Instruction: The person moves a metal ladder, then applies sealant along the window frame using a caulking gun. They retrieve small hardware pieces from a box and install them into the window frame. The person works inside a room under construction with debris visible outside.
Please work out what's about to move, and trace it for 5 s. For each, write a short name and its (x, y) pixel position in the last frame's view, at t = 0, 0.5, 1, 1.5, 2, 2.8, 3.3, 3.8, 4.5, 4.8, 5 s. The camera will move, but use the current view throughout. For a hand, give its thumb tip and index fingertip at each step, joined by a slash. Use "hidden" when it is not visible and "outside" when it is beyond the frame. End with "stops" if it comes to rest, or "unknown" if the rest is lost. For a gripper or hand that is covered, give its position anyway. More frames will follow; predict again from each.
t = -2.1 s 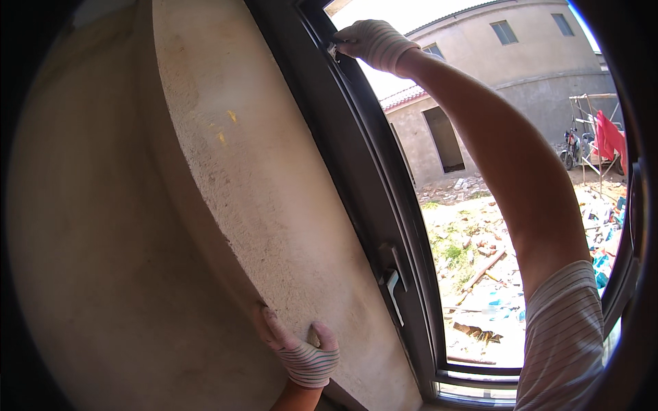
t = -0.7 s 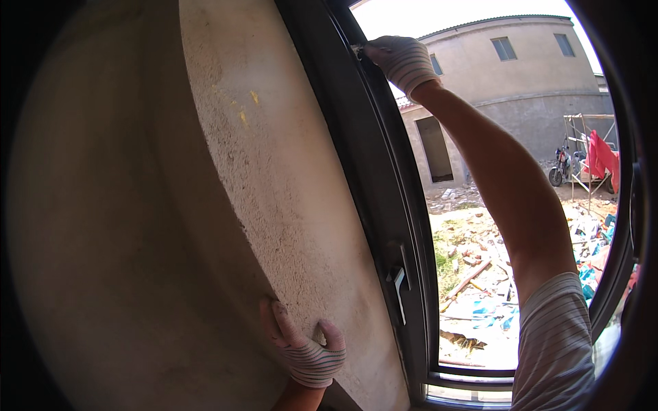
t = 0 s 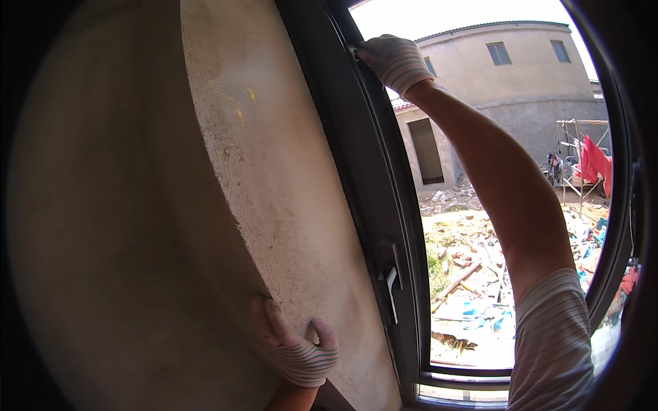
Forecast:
small black plastic hardware block: (355, 52) (355, 53) (356, 53) (352, 51) (356, 50) (361, 51) (358, 49) (375, 28) (382, 360) (384, 370) (383, 371)
right hand: (360, 53)/(365, 51) (354, 53)/(362, 53) (364, 54)/(358, 49) (351, 51)/(359, 48) (364, 56)/(351, 37) (362, 57)/(359, 38) (357, 52)/(362, 44) (377, 27)/(379, 28) (389, 377)/(376, 344) (396, 380)/(377, 352) (396, 378)/(375, 353)

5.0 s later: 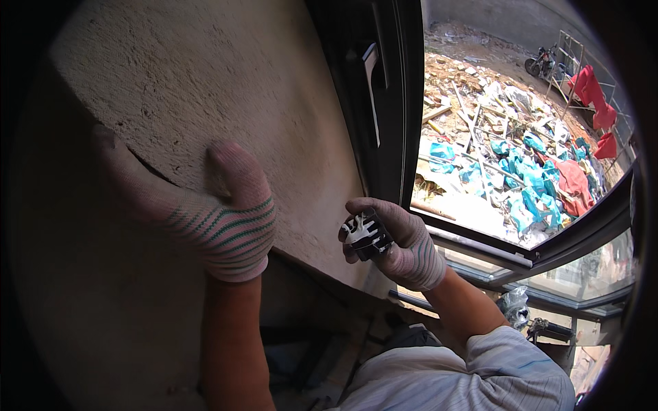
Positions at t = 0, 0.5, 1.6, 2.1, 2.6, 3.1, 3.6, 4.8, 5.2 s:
small black plastic hardware block: (367, 235) (353, 244) (343, 215) (322, 217) (324, 221) (330, 184) (344, 196) (369, 210) (367, 201)
right hand: (393, 255)/(351, 200) (382, 268)/(340, 214) (339, 238)/(342, 196) (327, 233)/(328, 200) (326, 235)/(318, 202) (331, 201)/(334, 167) (349, 204)/(345, 178) (391, 207)/(351, 187) (388, 199)/(358, 169)

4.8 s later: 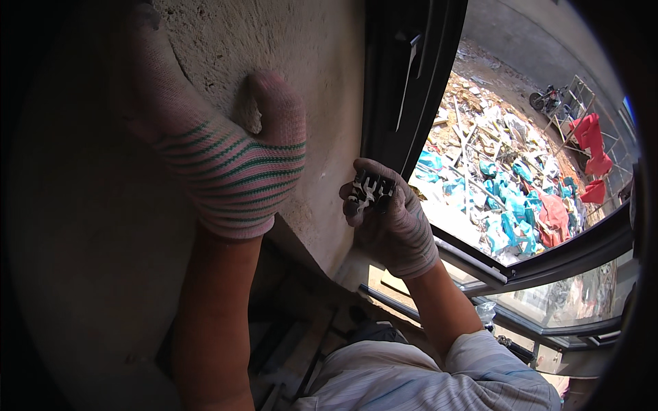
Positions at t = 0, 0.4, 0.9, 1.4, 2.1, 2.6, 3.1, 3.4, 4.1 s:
small black plastic hardware block: (370, 192) (371, 181) (494, 20) hidden hidden hidden hidden hidden hidden
left hand: (257, 68)/(138, 12) (249, 71)/(130, 12) (231, 97)/(131, 50) unknown
right hand: (396, 191)/(352, 166) (397, 182)/(364, 148) (498, 48)/outside unknown

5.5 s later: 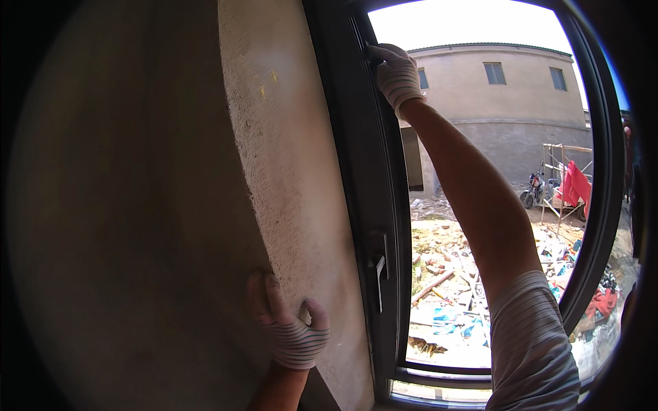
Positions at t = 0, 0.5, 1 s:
right hand: (383, 68)/(368, 53) (383, 70)/(384, 49) (387, 173)/(407, 155)

